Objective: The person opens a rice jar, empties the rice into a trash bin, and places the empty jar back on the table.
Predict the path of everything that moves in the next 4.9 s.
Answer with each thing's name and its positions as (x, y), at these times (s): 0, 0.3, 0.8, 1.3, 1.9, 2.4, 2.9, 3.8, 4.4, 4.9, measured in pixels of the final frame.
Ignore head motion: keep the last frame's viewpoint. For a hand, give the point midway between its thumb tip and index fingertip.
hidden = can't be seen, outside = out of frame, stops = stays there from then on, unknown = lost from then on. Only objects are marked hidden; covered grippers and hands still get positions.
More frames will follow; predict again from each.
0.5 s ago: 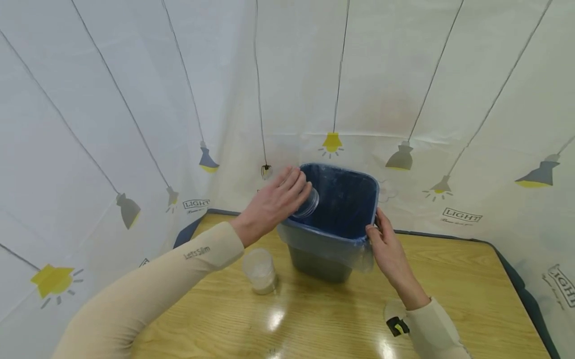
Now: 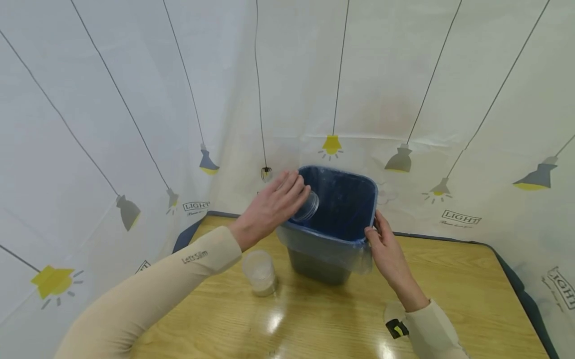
clear empty plastic jar: (302, 201) (302, 201) (299, 198) (287, 187) (238, 199) (225, 229) (221, 244) (220, 261) stops
left hand: (296, 193) (296, 192) (292, 190) (282, 187) (245, 201) (231, 227) (225, 244) (226, 260) (222, 264) (217, 255)

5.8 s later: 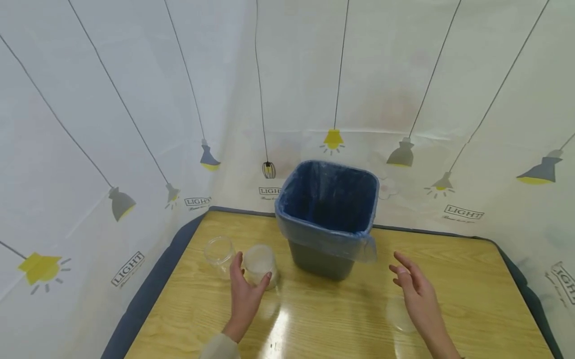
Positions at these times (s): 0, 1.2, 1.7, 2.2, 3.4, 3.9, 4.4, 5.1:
clear plastic jar of rice: (261, 269) (271, 274) (305, 291) (325, 304) (330, 310) (329, 307) (331, 312) (331, 319)
clear round jar lid: (260, 258) (273, 267) (310, 285) (342, 302) (348, 307) (348, 302) (349, 305) (350, 310)
left hand: (259, 259) (275, 269) (305, 286) (324, 297) (331, 301) (332, 297) (334, 301) (336, 309)
right hand: (392, 254) (381, 271) (356, 283) (343, 281) (342, 286) (346, 280) (345, 285) (343, 294)

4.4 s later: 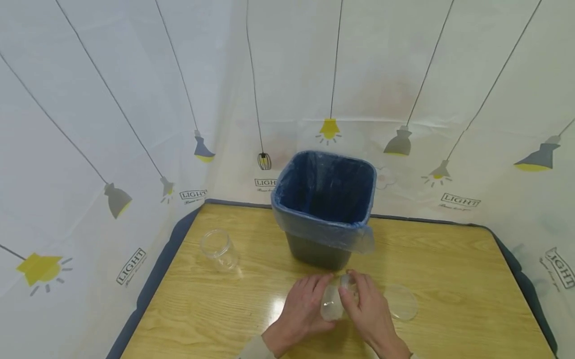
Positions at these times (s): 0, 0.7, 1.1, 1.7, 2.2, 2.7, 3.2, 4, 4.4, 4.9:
right hand: (343, 275) (341, 284) (340, 283) (341, 273) (339, 277) (339, 284) (337, 286) (339, 274) (336, 279) (336, 282)

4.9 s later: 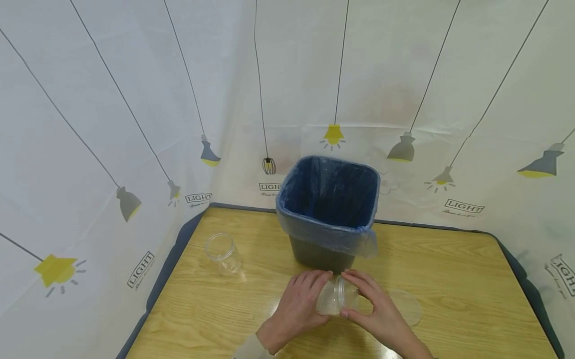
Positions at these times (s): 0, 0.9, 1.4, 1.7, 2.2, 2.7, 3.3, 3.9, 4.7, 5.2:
clear round jar lid: (345, 294) (349, 292) (348, 298) (349, 299) (350, 299) (351, 298) (350, 300) (364, 299) (363, 309) (364, 311)
right hand: (339, 286) (346, 278) (343, 288) (342, 289) (346, 279) (343, 283) (342, 291) (357, 284) (350, 301) (350, 300)

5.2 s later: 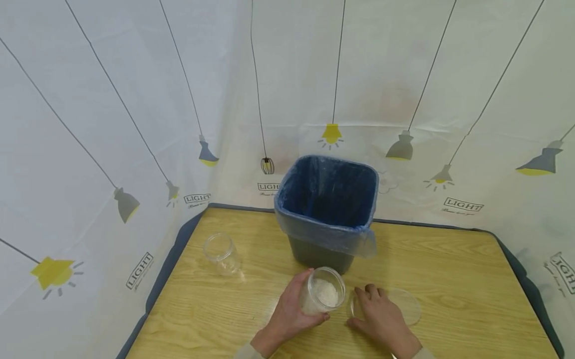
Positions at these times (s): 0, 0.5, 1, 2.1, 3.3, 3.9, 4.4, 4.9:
clear plastic jar of rice: (323, 292) (321, 292) (320, 289) (307, 280) (277, 231) (282, 203) (290, 192) (291, 190)
left hand: (319, 287) (319, 287) (317, 284) (306, 276) (275, 229) (280, 204) (288, 193) (290, 188)
right hand: (350, 299) (349, 303) (361, 273) (370, 206) stops

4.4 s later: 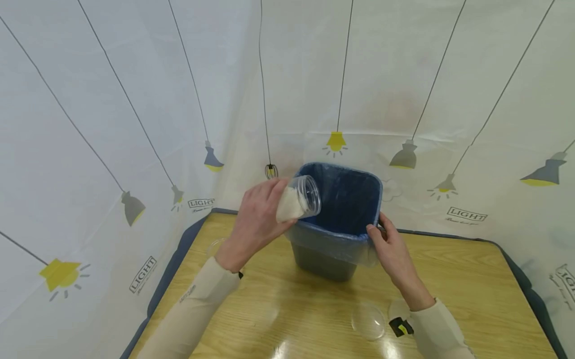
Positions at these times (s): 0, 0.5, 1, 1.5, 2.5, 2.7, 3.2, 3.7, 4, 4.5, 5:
left hand: (293, 200) (294, 195) (297, 191) (297, 188) (297, 186) stops

